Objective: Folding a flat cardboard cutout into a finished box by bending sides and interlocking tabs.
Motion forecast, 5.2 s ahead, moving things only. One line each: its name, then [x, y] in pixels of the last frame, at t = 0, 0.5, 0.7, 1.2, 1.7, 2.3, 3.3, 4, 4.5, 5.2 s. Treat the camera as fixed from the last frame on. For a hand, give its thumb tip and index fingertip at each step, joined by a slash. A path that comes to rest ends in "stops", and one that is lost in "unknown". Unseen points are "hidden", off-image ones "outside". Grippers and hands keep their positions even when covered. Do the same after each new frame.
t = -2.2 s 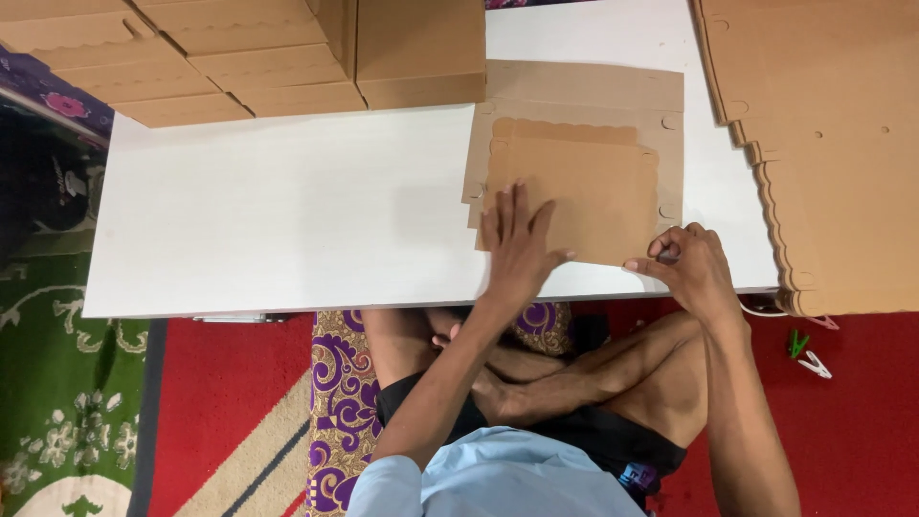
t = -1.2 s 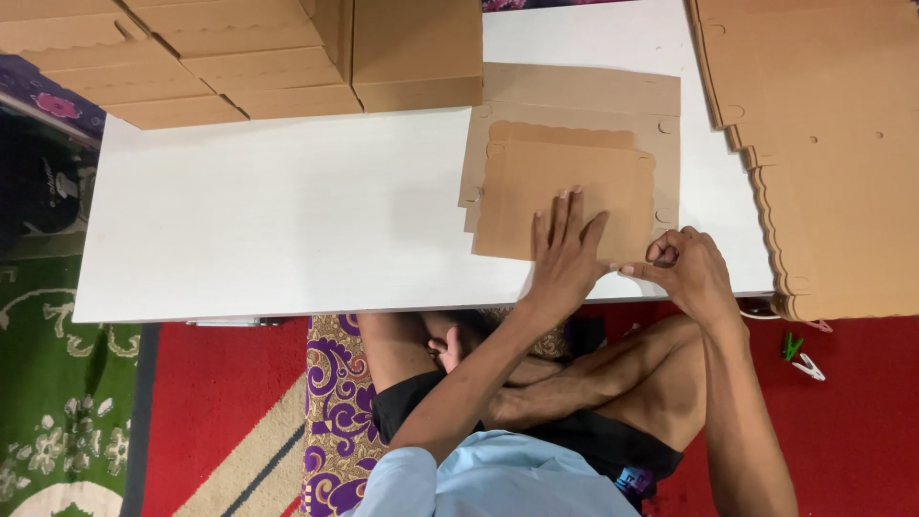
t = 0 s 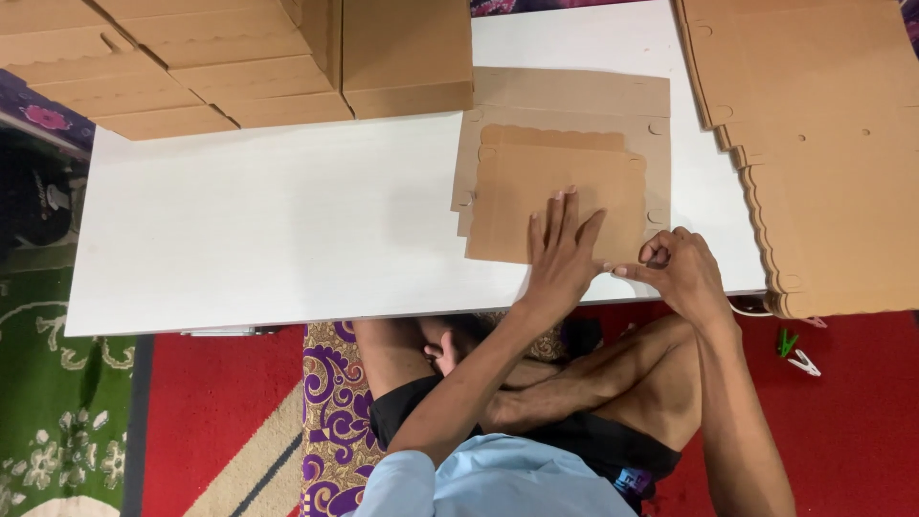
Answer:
brown cardboard box cutout: [561, 172] [563, 176] [563, 177] [558, 181] [556, 219] [523, 212] [514, 208] [466, 213] [459, 210] [454, 210]
left hand: [606, 264]/[600, 213] [504, 254]/[481, 207] [482, 254]/[458, 206] [479, 254]/[454, 219] [444, 262]/[451, 223] [514, 318]/[494, 246] [422, 269]/[424, 244] [474, 329]/[461, 264] [457, 300]/[472, 278] [436, 275]/[448, 243]
right hand: [617, 274]/[645, 267] [615, 275]/[646, 270] [615, 276]/[646, 271] [623, 259]/[635, 244] [638, 220]/[669, 196] [628, 234]/[648, 234] [623, 254]/[646, 263] [617, 272]/[619, 232] [621, 256]/[614, 234] [588, 253]/[599, 213]

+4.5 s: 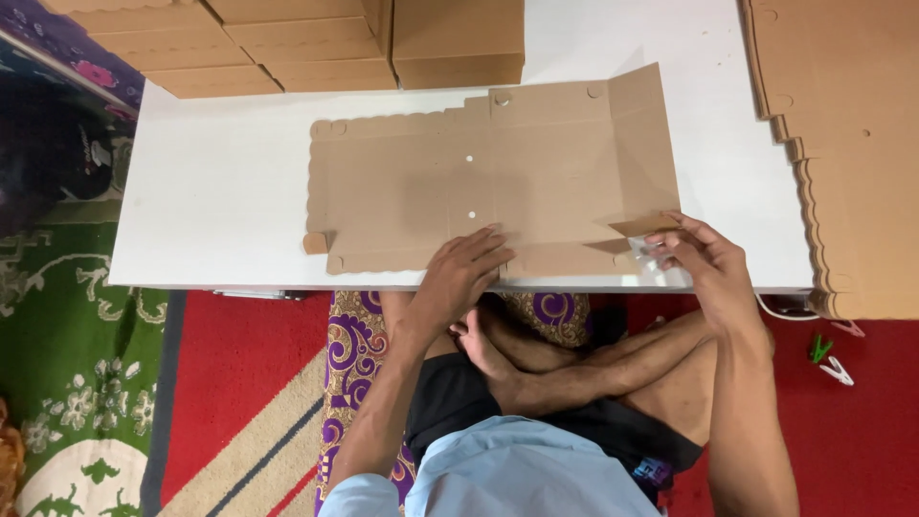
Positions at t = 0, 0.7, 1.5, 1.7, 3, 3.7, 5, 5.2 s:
brown cardboard box cutout: [505, 181] [502, 179] [484, 204] [485, 201] [481, 190] stops
left hand: [495, 272]/[512, 251] [477, 244]/[492, 213] [512, 265]/[509, 262] [528, 264]/[524, 262] [582, 218]/[592, 217] [589, 233]/[602, 227] stops
right hand: [670, 238]/[664, 216] [637, 233]/[652, 192] [623, 227]/[635, 202] [622, 231]/[634, 206] [616, 230]/[627, 215] [613, 226]/[615, 216] [613, 227]/[625, 214] [613, 228]/[625, 217]

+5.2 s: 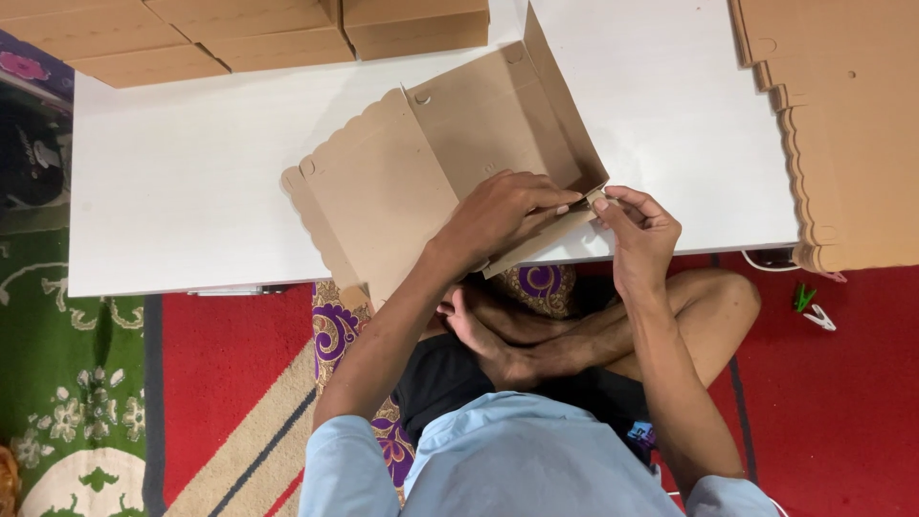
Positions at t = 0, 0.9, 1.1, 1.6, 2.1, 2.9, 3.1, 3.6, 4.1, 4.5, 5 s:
left hand: [570, 211]/[584, 202] [563, 211]/[586, 195] [564, 213]/[585, 195] [574, 219]/[582, 205] [568, 225]/[575, 202] [554, 252]/[566, 234] [555, 253]/[566, 238] [555, 248]/[573, 236] [560, 244]/[573, 233] [563, 213]/[570, 194] [451, 189]/[462, 200]
right hand: [595, 201]/[608, 188] [589, 204]/[601, 192] [590, 203]/[601, 191] [585, 193]/[593, 183] [605, 188]/[605, 174] [610, 223]/[607, 216] [613, 215]/[602, 215] [612, 217]/[599, 224] [596, 223]/[597, 223] [577, 232]/[585, 217] [557, 226]/[565, 214]

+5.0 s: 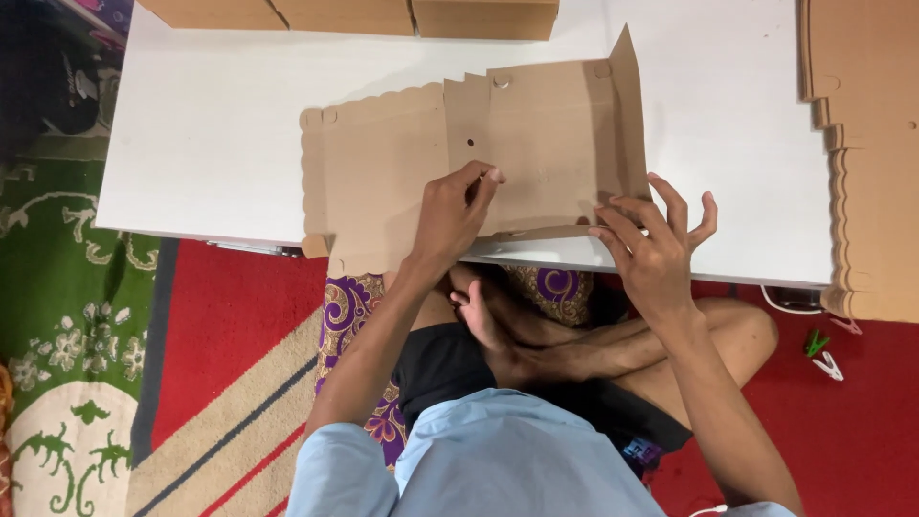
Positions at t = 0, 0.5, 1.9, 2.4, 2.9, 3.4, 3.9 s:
brown cardboard box cutout: [488, 158] [482, 170] [524, 138] stops
left hand: [495, 172]/[502, 185] [446, 252]/[448, 245] [527, 210]/[526, 208] [536, 209]/[536, 207] [542, 221]/[539, 212] [535, 220]/[532, 213] [531, 213]/[534, 210]
right hand: [590, 226]/[601, 215] [532, 248]/[538, 234] [550, 220]/[543, 224] [544, 218]/[544, 225] [548, 213]/[552, 219] [546, 213]/[555, 216] [561, 216]/[555, 216]

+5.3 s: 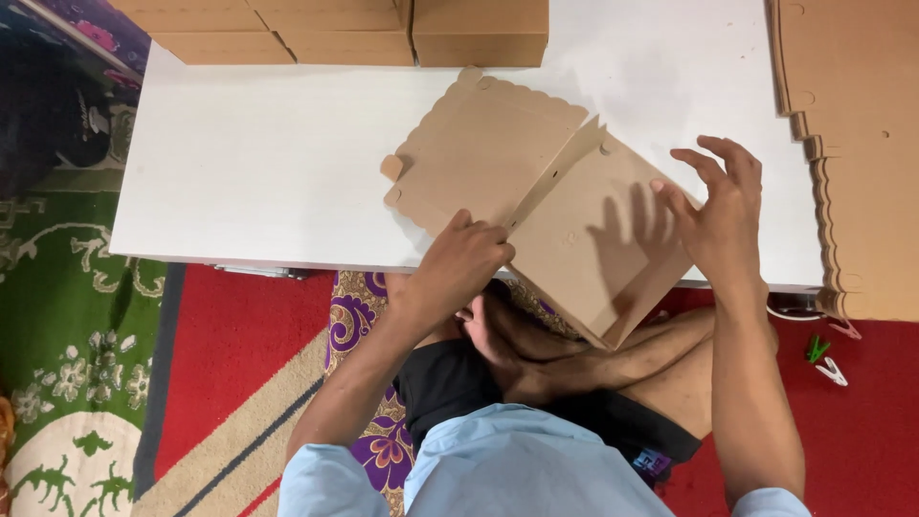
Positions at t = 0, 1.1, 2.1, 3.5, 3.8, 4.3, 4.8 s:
brown cardboard box cutout: [553, 201] [592, 211] [627, 167] [624, 167] [629, 159] stops
left hand: [486, 256]/[486, 272] [524, 268]/[500, 252] [544, 243]/[543, 242] [521, 237]/[540, 221] [518, 230]/[530, 221] [513, 223]/[522, 214] [513, 217]/[523, 213]
right hand: [660, 182]/[674, 153] [664, 167]/[713, 197] [650, 226]/[651, 225] [601, 224]/[592, 218] [555, 235]/[557, 228] [535, 228]/[534, 237] [531, 223]/[535, 236]

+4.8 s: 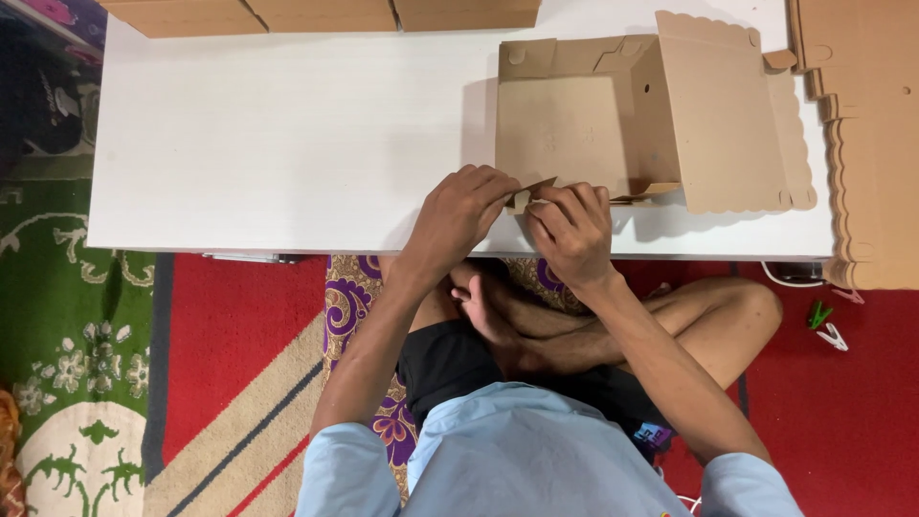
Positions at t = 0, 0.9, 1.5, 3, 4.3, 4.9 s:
left hand: [508, 194]/[519, 189] [523, 215]/[525, 197] [509, 207]/[521, 189] [520, 201]/[525, 189] [521, 219]/[527, 189] [518, 195]/[520, 185]
right hand: [528, 199]/[533, 213] [531, 197]/[539, 211] [537, 198]/[544, 212] [539, 194]/[546, 214] [529, 199]/[549, 191] [521, 198]/[541, 197]

